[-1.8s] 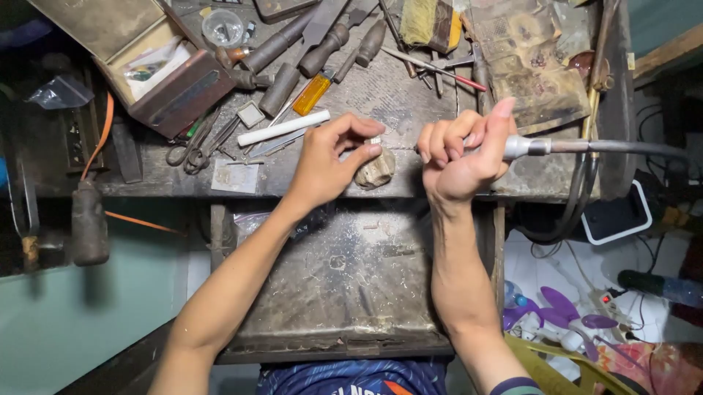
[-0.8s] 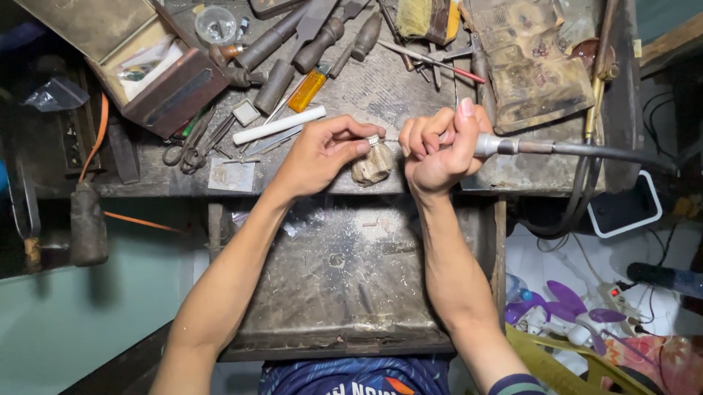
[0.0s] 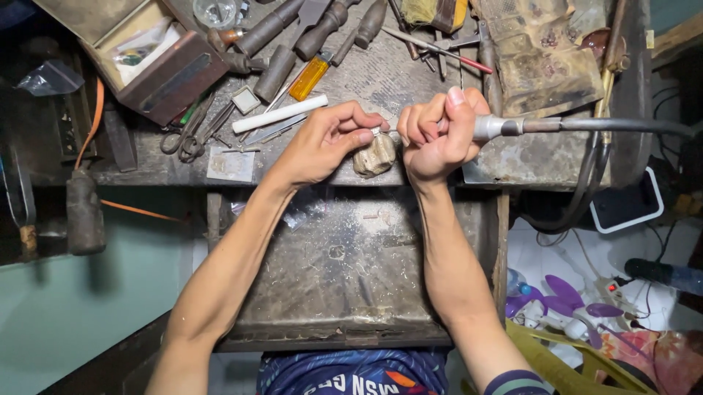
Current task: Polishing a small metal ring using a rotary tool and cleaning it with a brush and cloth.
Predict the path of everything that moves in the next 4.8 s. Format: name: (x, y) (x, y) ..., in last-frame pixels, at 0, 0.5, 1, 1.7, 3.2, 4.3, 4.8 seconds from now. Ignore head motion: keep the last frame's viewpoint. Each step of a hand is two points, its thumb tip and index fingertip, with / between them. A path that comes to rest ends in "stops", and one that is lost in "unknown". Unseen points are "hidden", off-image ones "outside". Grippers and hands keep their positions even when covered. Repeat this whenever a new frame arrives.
silver rotary tool handpiece: (469, 128) (470, 127) (483, 132) (473, 133) (472, 142) (464, 119) (465, 127)
right hand: (456, 91)/(455, 118) (455, 90)/(455, 119) (475, 93)/(466, 123) (467, 95)/(458, 124) (469, 102)/(450, 138) (444, 88)/(449, 114) (448, 96)/(452, 122)

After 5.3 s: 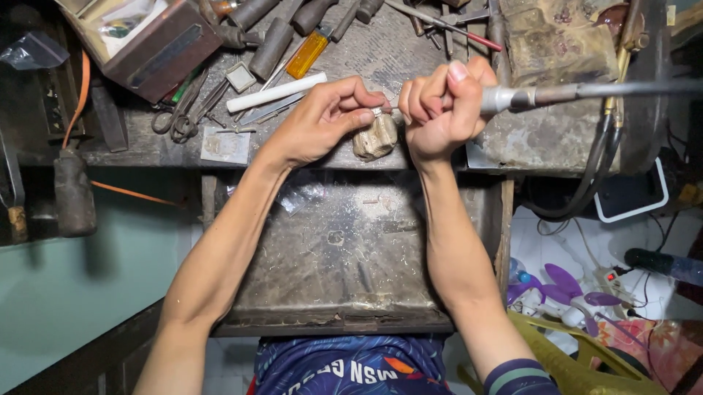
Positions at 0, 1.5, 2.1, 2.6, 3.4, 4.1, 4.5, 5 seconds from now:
small silver ring: (377, 111) (377, 110) (360, 154) (365, 176) (364, 175) (359, 170) (353, 164) (312, 141)
silver rotary tool handpiece: (470, 102) (552, 67) (516, 57) (494, 60) (477, 90) (458, 108) (456, 105) (445, 153)
left hand: (373, 118)/(372, 113) (373, 122)/(379, 112) (362, 162)/(367, 146) (373, 177)/(376, 168) (371, 182)/(373, 167) (363, 172)/(365, 154) (363, 169)/(361, 158) (334, 143)/(320, 119)
right hand: (453, 70)/(457, 96) (637, 45)/(574, 47) (532, 65)/(531, 92) (522, 74)/(524, 81) (479, 103)/(482, 97) (474, 82)/(484, 71) (455, 115)/(466, 99) (441, 162)/(446, 143)

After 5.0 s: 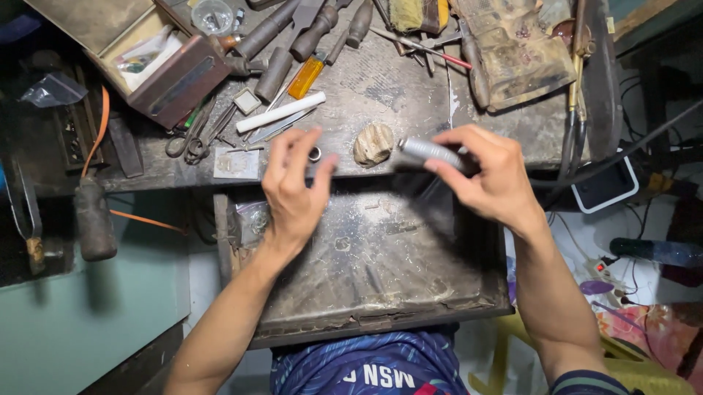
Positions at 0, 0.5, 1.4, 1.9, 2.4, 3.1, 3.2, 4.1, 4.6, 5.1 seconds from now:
silver rotary tool handpiece: (435, 154) (421, 195) (418, 197) (420, 200) (433, 216) (430, 225) (427, 225) (420, 230) stops
yellow-handled brush: (418, 14) (418, 14) (410, 2) outside outside (394, 101) (401, 116) (404, 192) (415, 175) (416, 163)
left hand: (334, 154)/(320, 133) (384, 193)/(379, 193) (382, 191)/(372, 199) (383, 194)/(372, 202) (399, 221)/(394, 220) (398, 232)/(386, 233) (391, 235)/(381, 235) (376, 234)/(371, 240) (386, 221)/(387, 219) (399, 218)/(411, 214)
right hand: (432, 162)/(435, 145) (434, 79)/(425, 73) (420, 43)/outside (427, 13)/outside outside (415, 101)/(386, 106) (431, 124)/(400, 121) (428, 201)/(402, 186) (440, 182)/(409, 164) (436, 174)/(413, 154)

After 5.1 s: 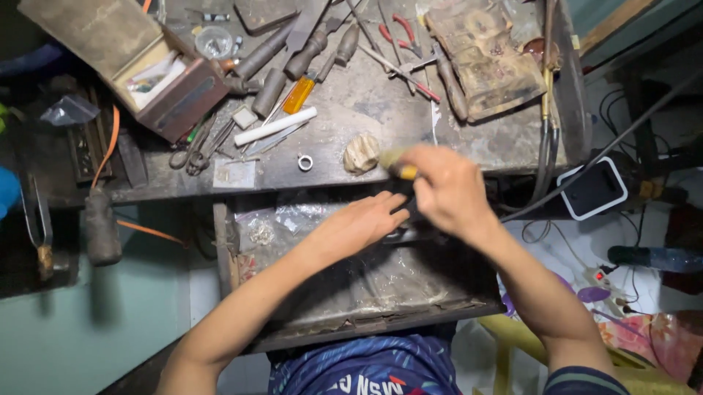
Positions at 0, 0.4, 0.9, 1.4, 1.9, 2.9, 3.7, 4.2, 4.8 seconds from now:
yellow-handled brush: (400, 166) (408, 152) (397, 181) (383, 190) (387, 190) (379, 214) (369, 176) (354, 65) (325, 119)
white stick: (276, 126) (276, 126) (276, 126) (276, 126) (276, 126) (276, 126) (276, 126) (297, 110) (267, 122)
orange-handled tool: (298, 95) (298, 95) (298, 95) (298, 95) (298, 95) (298, 95) (298, 95) (294, 91) (281, 91)
left hand: (390, 221)/(401, 218) (379, 227)/(393, 222) (371, 255)/(402, 228) (389, 230)/(397, 236) (397, 246)/(398, 247) (381, 226)/(400, 194) (345, 196)/(343, 173) (298, 120)/(296, 103) (281, 125)/(283, 114)
right hand: (422, 178)/(399, 160) (430, 164)/(409, 144) (411, 200)/(391, 180) (406, 207)/(384, 186) (391, 195)/(374, 165) (397, 218)/(397, 194) (390, 185)/(389, 163) (387, 83)/(361, 67) (353, 121)/(325, 114)

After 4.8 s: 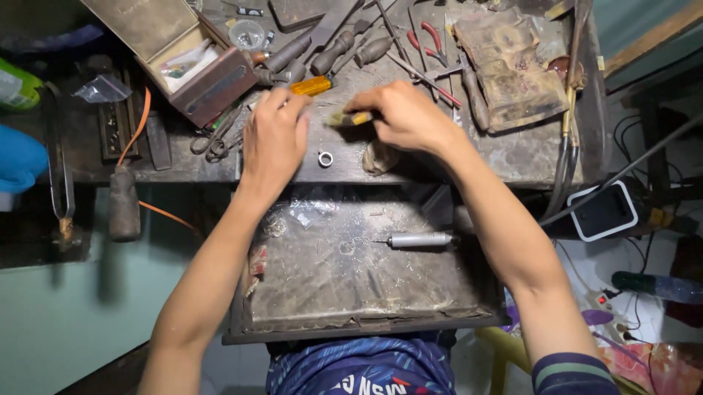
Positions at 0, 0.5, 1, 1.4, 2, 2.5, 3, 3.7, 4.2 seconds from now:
small silver ring: (325, 159) (320, 157) (315, 156) (306, 156) (305, 158) (301, 158) (295, 157) (285, 158) (274, 158)
yellow-handled brush: (349, 116) (344, 104) (337, 131) (340, 154) hidden hidden hidden (316, 139) (322, 138)
white stick: (294, 115) (269, 123) stops
left hand: (306, 118)/(309, 108) (336, 173)/(338, 166) (326, 159)/(317, 143) (314, 160)/(297, 139) (314, 162)/(298, 146) (311, 161)/(290, 146) (307, 159)/(288, 146) (292, 159)/(280, 150) (283, 160)/(269, 151)
right hand: (377, 121)/(351, 111) (375, 108)/(343, 99) (366, 136)/(330, 122) (362, 155)/(331, 153) (410, 102)/(393, 42) (348, 135)/(341, 99) (357, 172)/(325, 130) (351, 156)/(336, 140) (345, 150)/(341, 143)

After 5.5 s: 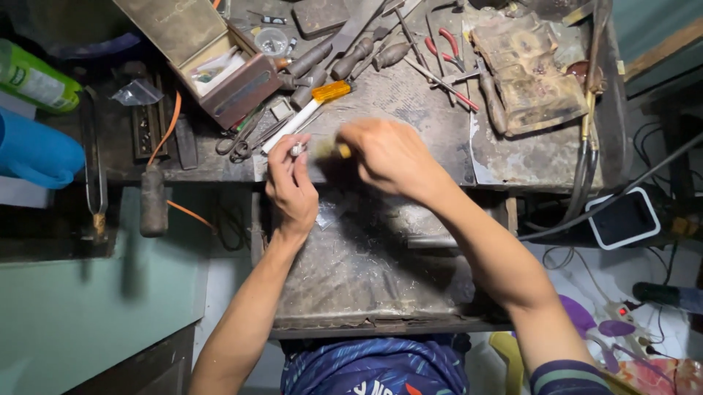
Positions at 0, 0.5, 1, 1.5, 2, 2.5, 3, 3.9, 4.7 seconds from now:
small silver ring: (297, 149) (303, 155) (337, 168) (360, 155) (378, 102) (390, 116) (387, 116) (326, 98) (319, 98)
yellow-handled brush: (334, 150) (351, 180) (392, 153) (386, 161) (388, 192) (430, 177) (377, 197) hidden (358, 139)
left hand: (299, 156)/(295, 141) (313, 156)/(295, 146) (349, 171)/(339, 155) (365, 160)/(361, 141) (384, 102)/(383, 94) (396, 119)/(396, 106) (395, 119)/(394, 106) (334, 97)/(326, 88) (326, 96)/(318, 89)
right hand: (362, 162)/(355, 150) (375, 187)/(372, 179) (400, 165)/(396, 145) (389, 181)/(398, 162) (399, 202)/(391, 185) (440, 197)/(425, 174) (396, 215)/(383, 194) (369, 147)/(360, 109) (382, 149)/(378, 141)

